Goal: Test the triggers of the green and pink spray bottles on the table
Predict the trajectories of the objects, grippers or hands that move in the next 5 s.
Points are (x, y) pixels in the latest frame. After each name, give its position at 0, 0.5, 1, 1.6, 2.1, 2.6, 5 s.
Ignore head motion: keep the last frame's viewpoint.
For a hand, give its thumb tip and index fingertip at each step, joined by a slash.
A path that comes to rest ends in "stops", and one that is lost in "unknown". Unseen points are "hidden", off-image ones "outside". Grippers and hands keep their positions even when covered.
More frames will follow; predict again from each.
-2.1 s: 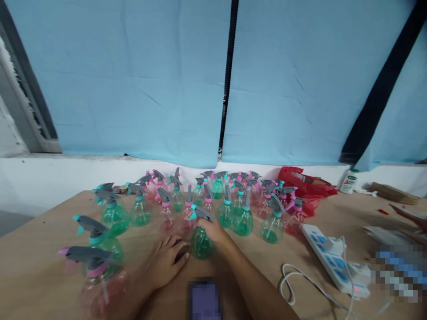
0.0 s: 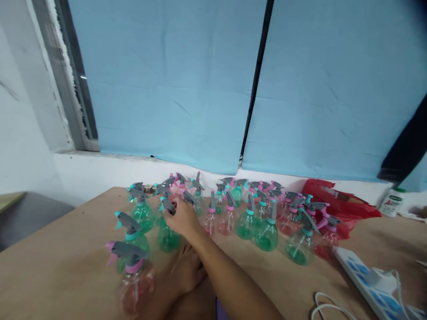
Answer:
pink spray bottle: (136, 284) (133, 284) (210, 241) (229, 242) (230, 243) (231, 243) (119, 280)
green spray bottle: (135, 241) (135, 241) (135, 241) (135, 241) (135, 241) (135, 241) (183, 231)
right hand: (166, 211)/(170, 203) (110, 281)/(119, 263) (204, 230)/(194, 222) (225, 227)/(221, 225) (226, 226)/(224, 225) (225, 225)/(223, 224) (184, 192)/(183, 191)

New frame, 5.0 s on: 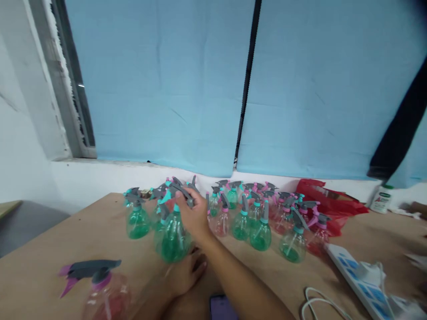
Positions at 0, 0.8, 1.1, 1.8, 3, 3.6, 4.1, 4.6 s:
green spray bottle: (175, 231) (231, 250) (230, 250) (229, 251) (227, 250) (201, 243) (143, 253) (145, 249)
left hand: (205, 263)/(208, 253) (205, 258)/(208, 253) (205, 259)/(207, 253) (208, 262)/(207, 247) (208, 262)/(205, 248) (209, 271)/(207, 255) (202, 265)/(202, 249) unknown
right hand: (177, 194)/(176, 194) (224, 222)/(219, 227) unknown

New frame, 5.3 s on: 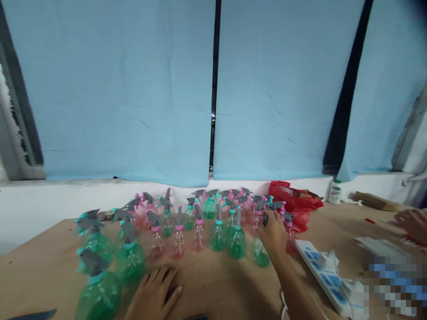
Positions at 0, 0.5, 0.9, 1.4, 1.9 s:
green spray bottle: (262, 246) (262, 248) (261, 249) (239, 273) (203, 269)
right hand: (262, 218)/(261, 212) (261, 224)/(259, 217) (261, 226)/(264, 217) (234, 249)/(229, 243) (195, 250)/(194, 248)

